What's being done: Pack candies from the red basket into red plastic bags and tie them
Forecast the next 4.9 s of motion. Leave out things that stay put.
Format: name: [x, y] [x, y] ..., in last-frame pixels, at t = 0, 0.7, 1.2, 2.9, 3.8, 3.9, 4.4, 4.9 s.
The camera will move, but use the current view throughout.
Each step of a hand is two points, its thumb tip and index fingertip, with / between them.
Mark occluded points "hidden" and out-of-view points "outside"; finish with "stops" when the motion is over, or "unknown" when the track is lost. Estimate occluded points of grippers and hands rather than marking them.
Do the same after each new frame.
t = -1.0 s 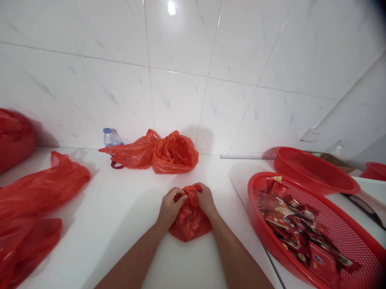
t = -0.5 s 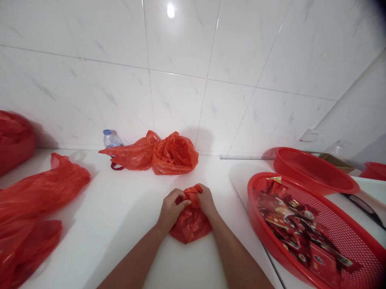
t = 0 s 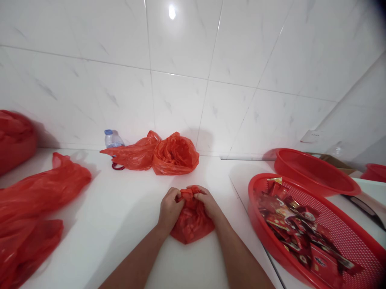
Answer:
red plastic bag: [192, 219] [194, 217] [195, 216] outside outside stops
red plastic bag: [52, 186] [52, 186] [52, 186] [52, 186] [73, 178] [78, 184] [161, 202] [185, 203]
left hand: [181, 200]/[178, 202] [186, 200]/[184, 204] [194, 250]/[195, 242] outside [98, 194]/[91, 188] [108, 204]/[104, 192] [185, 257]/[189, 228] [145, 237]/[146, 228]
right hand: [194, 198]/[189, 189] [201, 189]/[195, 184] [205, 185]/[203, 179] [207, 186]/[207, 182] [206, 184]/[206, 181] [205, 185]/[204, 181] [171, 209]/[174, 209] [207, 219]/[202, 218]

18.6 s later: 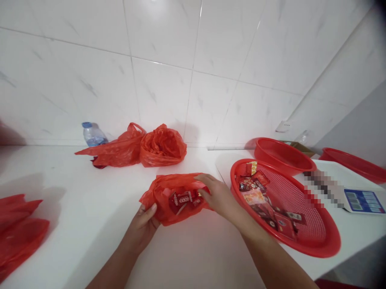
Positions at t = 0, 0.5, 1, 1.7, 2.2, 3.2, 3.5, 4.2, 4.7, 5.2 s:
red plastic bag: [176, 198] [183, 197] [174, 179] [163, 183] [170, 195] [171, 202] [172, 205] [175, 200] [176, 204] [174, 204]
left hand: [157, 201]/[158, 187] [156, 200]/[158, 187] [137, 175]/[138, 168] [121, 197]/[119, 175] [162, 197]/[158, 199] [162, 173]/[161, 178] [172, 178]/[168, 175] [167, 178]/[168, 177] [169, 178]/[169, 179] [170, 179]/[171, 176]
right hand: [203, 189]/[194, 179] [216, 211]/[233, 197] [224, 152]/[223, 145] [214, 174]/[217, 160] [185, 182]/[182, 177] [168, 184]/[166, 171] [166, 183]/[168, 179] [179, 174]/[174, 174] [180, 181]/[182, 179] [176, 189]/[174, 175]

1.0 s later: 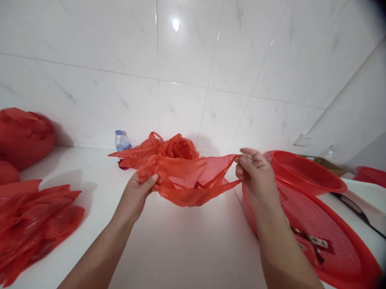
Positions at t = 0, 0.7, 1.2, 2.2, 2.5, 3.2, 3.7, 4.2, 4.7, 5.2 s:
red plastic bag: [188, 181] [177, 183] [183, 193] [181, 200] [182, 203] [190, 201] [189, 204] [186, 204] [188, 203] [187, 194]
left hand: [159, 174]/[158, 169] [144, 192]/[142, 174] [176, 196]/[173, 198] [176, 177]/[175, 182] [185, 182]/[181, 179] [180, 182]/[181, 182] [182, 182]/[182, 184] [183, 183]/[183, 181] [186, 186]/[185, 183] [167, 177]/[167, 180]
right hand: [234, 160]/[234, 153] [225, 181]/[228, 168] [198, 185]/[194, 181] [181, 187]/[180, 176] [179, 187]/[180, 183] [191, 179]/[187, 179] [192, 185]/[194, 184] [187, 193]/[186, 180] [191, 187]/[186, 182] [203, 179]/[201, 177]

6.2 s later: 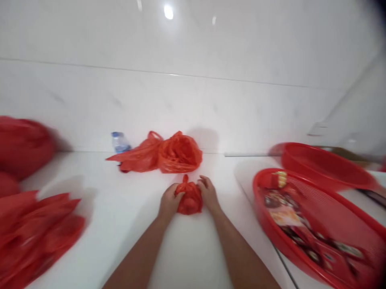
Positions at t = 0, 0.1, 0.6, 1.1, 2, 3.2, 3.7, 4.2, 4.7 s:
red plastic bag: [189, 198] [179, 195] [60, 186] [51, 201] stops
red plastic bag: hidden hidden hidden hidden hidden [167, 159] [182, 194] stops
left hand: [183, 192]/[183, 188] [173, 190]/[174, 187] [57, 186]/[45, 182] [81, 206]/[79, 196] [181, 159]/[186, 155] [160, 160]/[157, 161] [179, 194]/[178, 194] [171, 193]/[164, 189] [184, 198]/[188, 194]
right hand: [198, 183]/[198, 177] [197, 183]/[197, 180] [194, 189]/[192, 186] [194, 188]/[192, 186] [194, 187]/[192, 185] [193, 180]/[199, 166] [195, 196]/[194, 197] [202, 190]/[202, 198] [192, 202]/[187, 197]

